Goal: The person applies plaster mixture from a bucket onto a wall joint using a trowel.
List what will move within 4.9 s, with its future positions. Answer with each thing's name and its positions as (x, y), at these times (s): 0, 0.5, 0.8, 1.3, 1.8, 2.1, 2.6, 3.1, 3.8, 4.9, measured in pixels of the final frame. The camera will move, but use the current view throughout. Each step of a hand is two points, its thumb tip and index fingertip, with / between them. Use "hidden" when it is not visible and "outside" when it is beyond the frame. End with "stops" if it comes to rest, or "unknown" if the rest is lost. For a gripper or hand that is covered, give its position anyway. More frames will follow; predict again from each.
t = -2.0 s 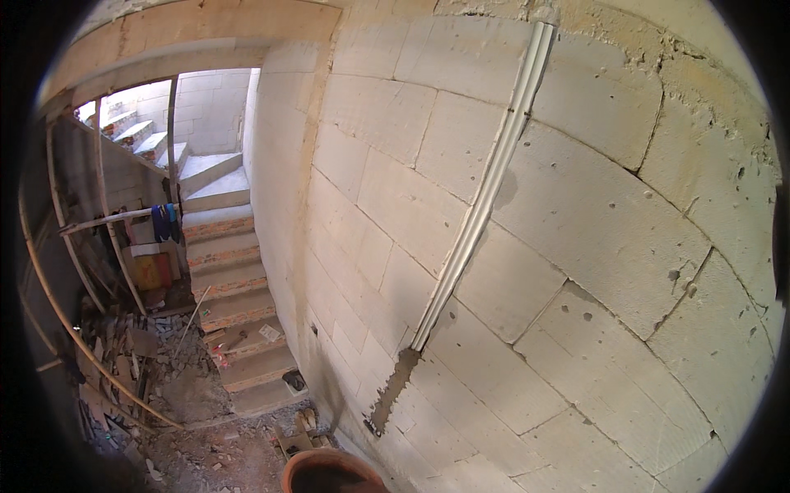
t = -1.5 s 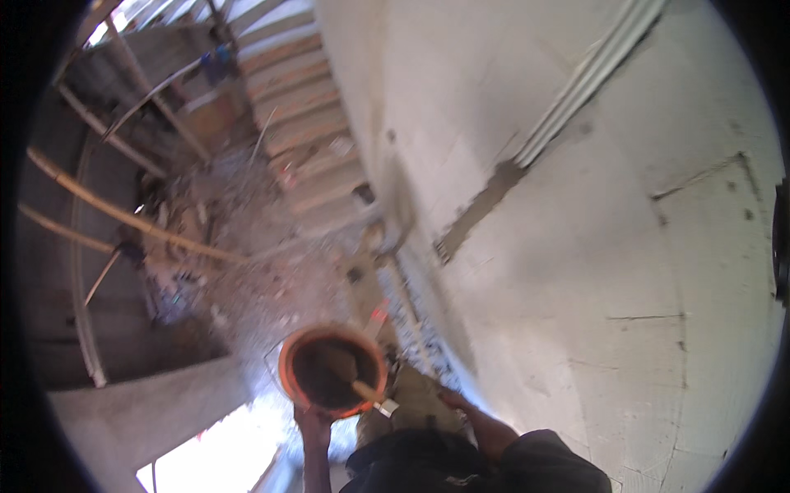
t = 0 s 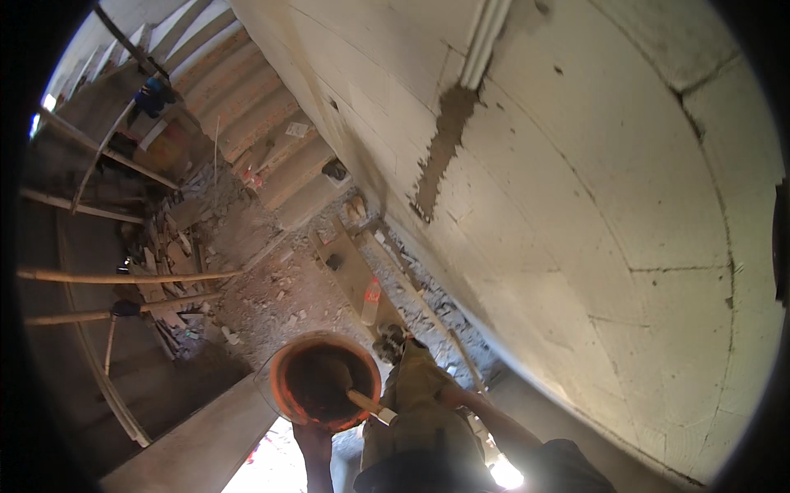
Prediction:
orange plaster bucket: (325, 382) (326, 389) (327, 391) (323, 384) (325, 381) (328, 369) (329, 366) (335, 365) (338, 358) (291, 364)
pointed trowel with wooden handle: (352, 392) (348, 391) (347, 392) (346, 385) (353, 388) (342, 367) (380, 351) (380, 363) (354, 370) (557, 126)
left hand: (316, 421)/(307, 408) (328, 430)/(309, 418) (331, 430)/(312, 419) (325, 424)/(306, 411) (325, 420)/(312, 411) (331, 419)/(312, 401) (329, 416)/(306, 393) (331, 415)/(311, 386) (334, 397)/(313, 370) (293, 404)/(275, 388)
right hand: (440, 377)/(442, 365) (467, 134)/(471, 96) (469, 127)/(474, 89) (475, 127)/(478, 88) (433, 203)/(438, 163) (370, 405)/(370, 383) (394, 363)/(393, 346) (386, 377)/(391, 374) (376, 387)/(382, 377) (585, 182)/(574, 194)

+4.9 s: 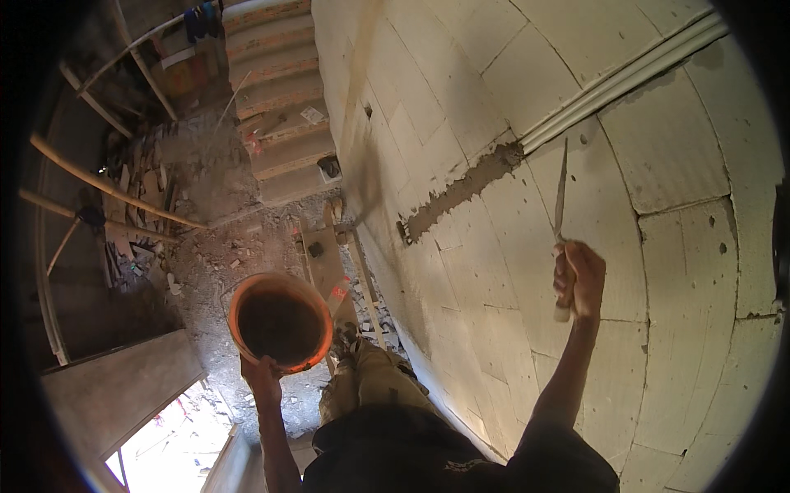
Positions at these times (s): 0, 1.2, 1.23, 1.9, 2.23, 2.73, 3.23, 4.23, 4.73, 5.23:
orange plaster bucket: (280, 323) (292, 329) (292, 329) (302, 332) (304, 325) (325, 308) (329, 312) (340, 304) (346, 311) (345, 320)
pointed trowel with wooden handle: (560, 210) (533, 215) (535, 217) (530, 180) (540, 190) (433, 284) (511, 211) (388, 306) (390, 293) (370, 322)
left hand: (271, 360)/(256, 341) (285, 368)/(268, 350) (285, 368)/(269, 350) (293, 370)/(276, 352) (293, 362)/(276, 342) (311, 355)/(298, 337) (312, 358)/(297, 331) (320, 347)/(306, 317) (325, 356)/(314, 321) (325, 358)/(304, 317)
right hand: (566, 247)/(556, 252) (519, 247)/(527, 249) (520, 250)/(527, 251) (520, 211)/(526, 214) (530, 221)/(535, 227) (462, 320)/(463, 318) (512, 236)/(503, 248) (419, 329)/(427, 324) (402, 317)/(407, 312) (383, 342)/(395, 337)

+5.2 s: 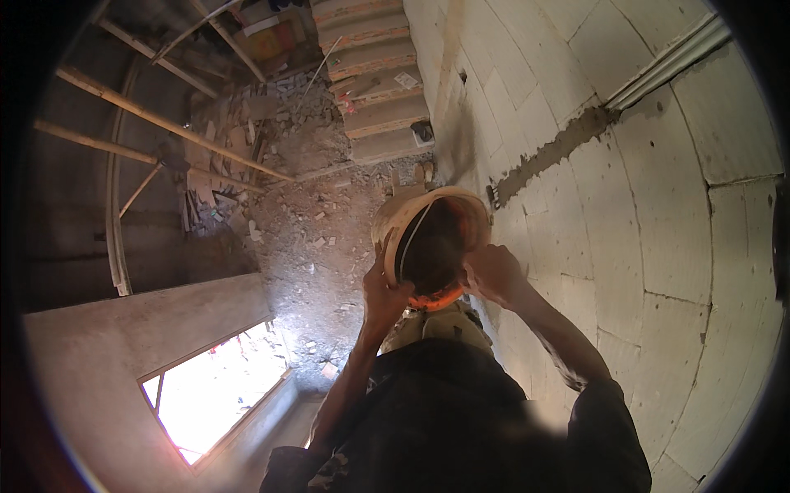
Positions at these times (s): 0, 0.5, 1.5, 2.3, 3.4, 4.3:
orange plaster bucket: (432, 248) (422, 243) (348, 257) (360, 273) (377, 262) (378, 264)
pointed trowel with wooden handle: (454, 256) (424, 264) (638, 181) (601, 144) (633, 130) (602, 140)
left hand: (406, 282)/(393, 240) (393, 277)/(388, 251) (335, 293)/(322, 272) (347, 308)/(334, 289) (361, 298)/(346, 276) (364, 301)/(349, 280)
right hand: (464, 277)/(475, 275) (455, 287)/(457, 279) (645, 223)/(635, 227) (589, 167)/(592, 173) (625, 155)/(628, 164) (596, 168)/(603, 171)

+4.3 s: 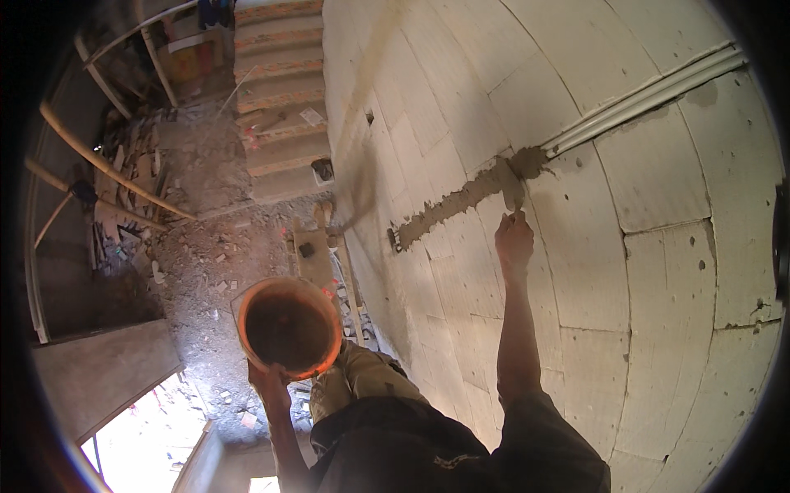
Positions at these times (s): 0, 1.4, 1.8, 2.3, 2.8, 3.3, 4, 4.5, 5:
orange plaster bucket: (289, 328) (336, 302) (337, 303) (345, 308) (320, 301) (283, 313) (303, 306) stops
pointed trowel with wooden handle: (512, 191) (370, 306) (355, 326) (345, 337) (374, 328) (594, 209) (545, 166) (592, 163) (560, 175)
left hand: (280, 367)/(262, 346) (317, 347)/(305, 316) (313, 346)/(299, 305) (320, 347)/(311, 312) (300, 340)/(288, 315) (270, 350)/(253, 325) (289, 346)/(272, 322) stops
right hand: (506, 219)/(512, 221) (397, 326)/(404, 326) (376, 342)/(384, 338) (371, 354)/(378, 349) (422, 359)/(426, 350) (602, 239)/(588, 246) (532, 204)/(543, 203) (580, 194)/(587, 198) (545, 206)/(551, 209)

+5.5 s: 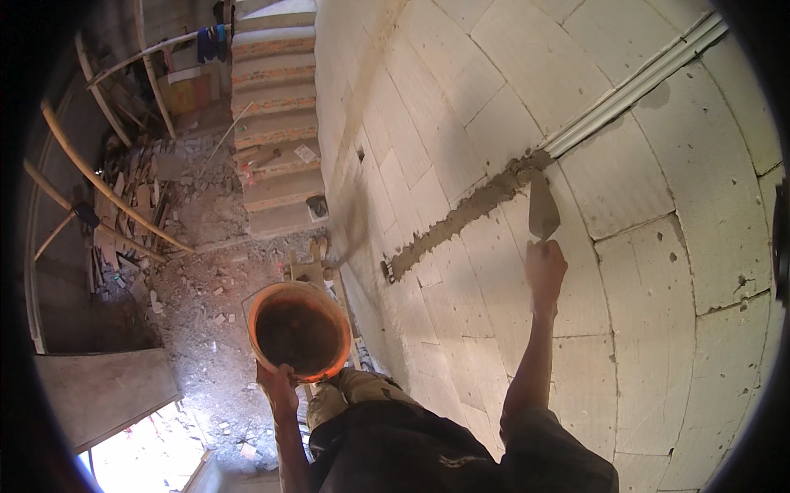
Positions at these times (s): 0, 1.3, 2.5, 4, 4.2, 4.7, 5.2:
orange plaster bucket: (300, 332) (303, 329) (308, 330) (345, 326) (351, 326) (347, 316) (320, 315)
pointed trowel with wooden handle: (543, 214) (544, 188) (548, 208) (356, 340) (345, 342) (375, 330) (426, 264)
left hand: (289, 368)/(270, 346) (290, 366)/(273, 344) (296, 369)/(281, 347) (318, 362)/(301, 315) (325, 363)/(308, 315) (319, 350)/(312, 329) (299, 352)/(287, 322)
right hand: (531, 244)/(537, 247) (537, 216)/(543, 222) (543, 238)/(548, 241) (375, 356)/(386, 349) (369, 355)/(381, 353) (408, 364)/(412, 352) (489, 311)/(480, 308)

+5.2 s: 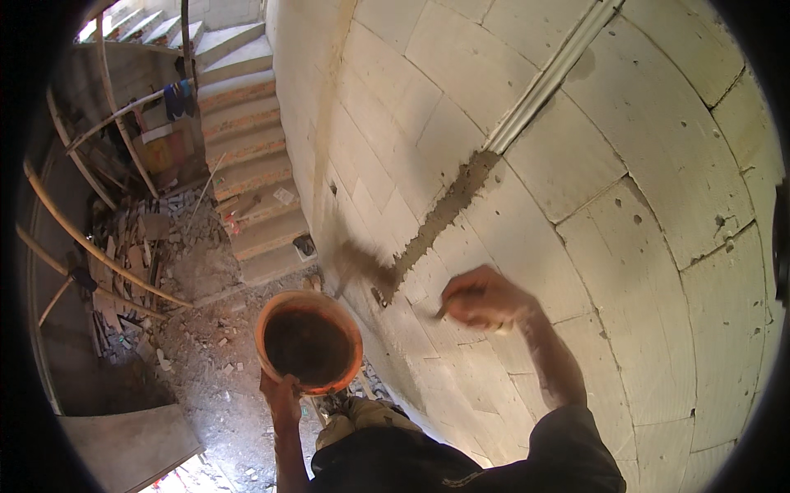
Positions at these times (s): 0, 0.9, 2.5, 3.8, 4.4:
orange plaster bucket: (309, 343) (302, 345) (303, 353) (313, 344) (332, 331)
pointed trowel with wooden handle: (383, 277) (490, 172) (497, 178) (578, 173) (381, 310)
left hand: (295, 379)/(280, 354) (293, 386)/(272, 358) (293, 390)/(276, 369) (301, 380)/(286, 358) (317, 375)/(300, 345)
right hand: (450, 310)/(443, 310) (480, 211)/(491, 205) (497, 211)/(506, 211) (569, 215)/(575, 218) (399, 341)/(405, 332)

